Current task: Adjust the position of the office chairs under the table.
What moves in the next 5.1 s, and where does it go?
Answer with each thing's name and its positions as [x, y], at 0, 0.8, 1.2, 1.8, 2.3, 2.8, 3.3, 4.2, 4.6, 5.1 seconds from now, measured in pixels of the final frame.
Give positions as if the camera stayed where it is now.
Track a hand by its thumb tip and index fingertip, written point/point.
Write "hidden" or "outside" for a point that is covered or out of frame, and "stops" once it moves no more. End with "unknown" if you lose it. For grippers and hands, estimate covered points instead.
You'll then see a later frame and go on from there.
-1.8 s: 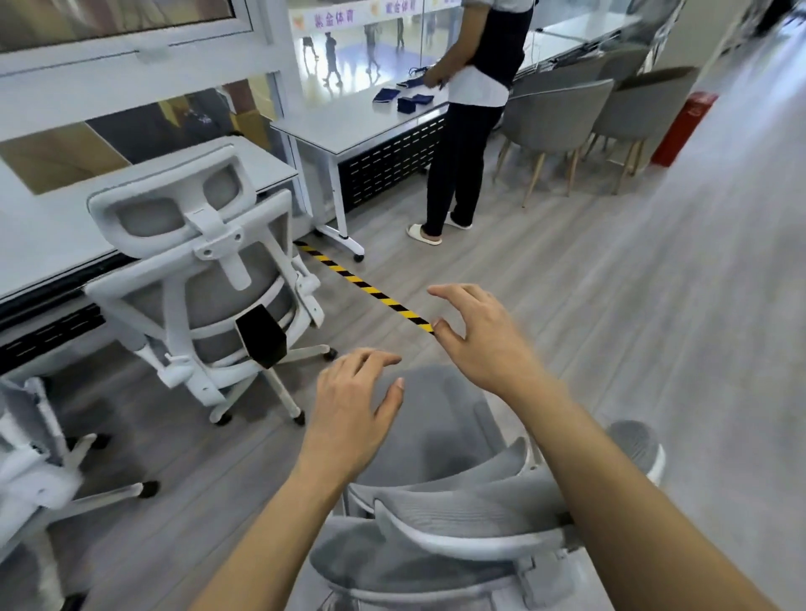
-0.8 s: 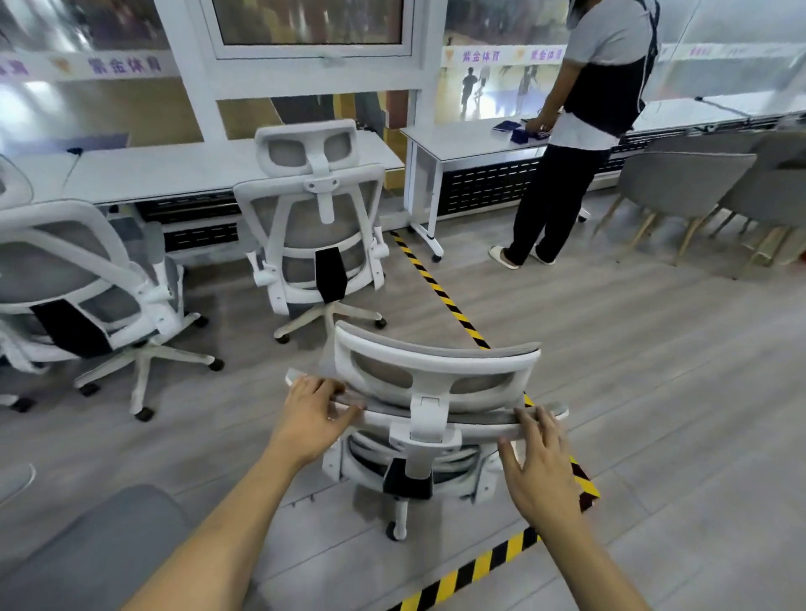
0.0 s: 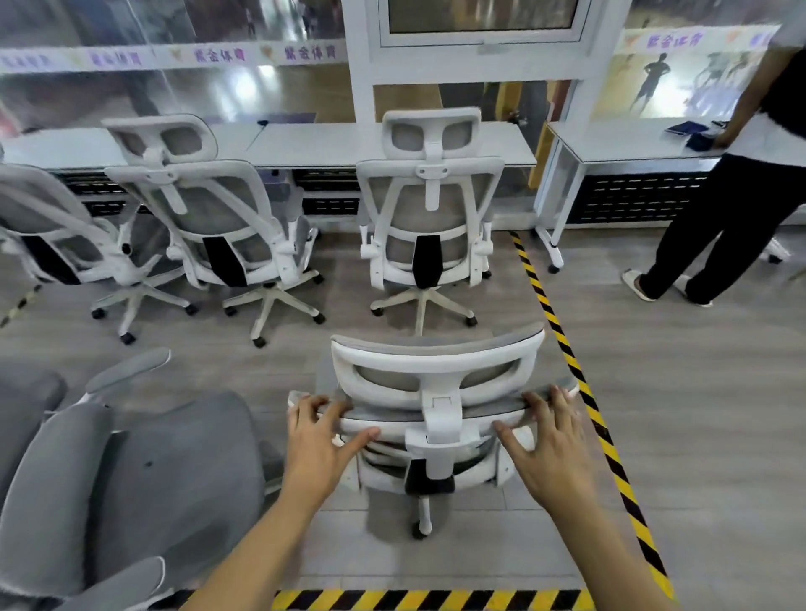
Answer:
white office chair with grey mesh: [435, 428] [447, 384] [449, 380] [447, 378] [387, 387] stops
white office chair with grey mesh: [120, 491] [120, 491] [120, 491] [120, 491] [120, 491] [120, 491] [120, 491] outside outside [3, 550]
left hand: [375, 428]/[353, 411] [396, 361]/[376, 346] [399, 357]/[377, 342] [388, 361]/[378, 346] [240, 464]/[244, 445] outside outside outside outside outside
right hand: [500, 423]/[526, 395] [505, 364]/[529, 345] [506, 354]/[528, 334] [516, 361]/[527, 337] [348, 418]/[343, 385] outside outside outside outside outside

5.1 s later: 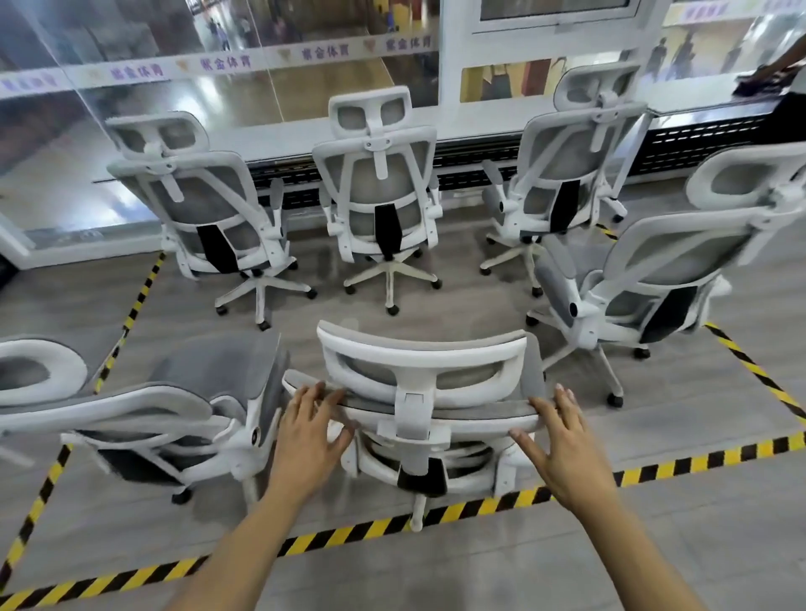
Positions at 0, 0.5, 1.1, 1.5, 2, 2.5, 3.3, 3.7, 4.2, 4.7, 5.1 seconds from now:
white office chair with grey mesh: [419, 426] [417, 388] [416, 329] [417, 320] [408, 325] [404, 334] [409, 338] [411, 336] [421, 320] stops
white office chair with grey mesh: [145, 416] [145, 416] [145, 416] [145, 416] [145, 416] [145, 416] [145, 416] [145, 416] [145, 416] [145, 416] [29, 420]
left hand: [357, 421]/[342, 394] [386, 359]/[365, 351] [374, 268]/[361, 265] [386, 254]/[370, 253] [383, 263]/[369, 258] [377, 268]/[362, 267] [372, 272]/[361, 265] [360, 279]/[348, 266] [282, 313]/[279, 307] [20, 473]/[23, 458] outside
right hand: [518, 428]/[531, 398] [514, 346]/[522, 321] [470, 262]/[485, 252] [473, 240]/[483, 230] [472, 243]/[481, 232] [467, 249]/[476, 237] [467, 254]/[479, 244] [466, 252]/[474, 240] [361, 289]/[357, 276] [129, 418]/[116, 398] [30, 418]/[33, 399]

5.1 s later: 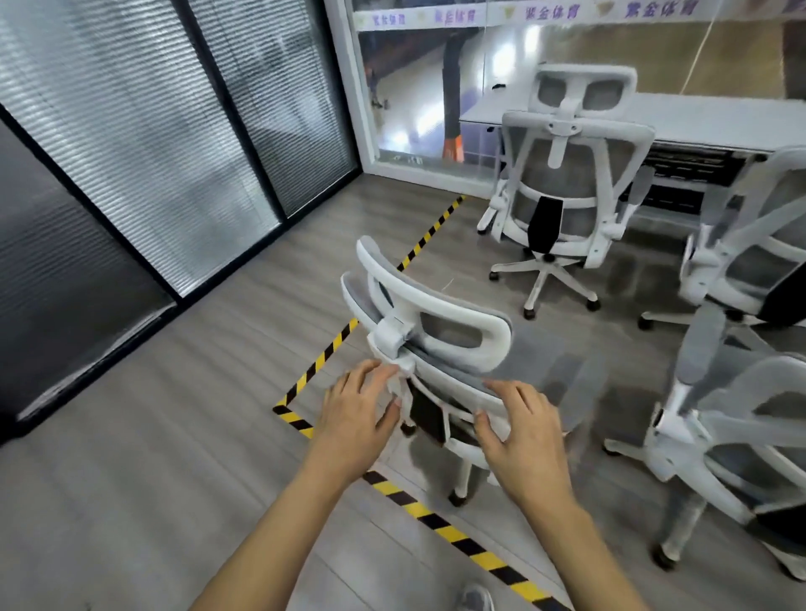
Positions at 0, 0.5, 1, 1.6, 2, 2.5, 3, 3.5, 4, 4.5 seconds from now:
white office chair with grey mesh: [737, 447] [737, 447] [737, 447] [737, 447] [737, 447] [737, 447] outside outside outside outside
white office chair with grey mesh: [441, 378] [442, 377] [457, 354] [478, 292] [465, 265] [464, 231] [488, 265] [491, 263] [458, 329] [458, 329]
left hand: [395, 396]/[396, 366] [364, 314]/[368, 300] [398, 292]/[399, 283] [439, 253]/[434, 247] [429, 241]/[426, 234] [500, 260]/[506, 249] [555, 282]/[555, 275] [553, 286]/[556, 274] outside outside
right hand: [482, 409]/[485, 385] [454, 383]/[468, 376] [490, 346]/[502, 337] [528, 281]/[540, 276] [513, 264]/[526, 262] [666, 329]/[696, 305] [805, 397]/outside outside outside outside

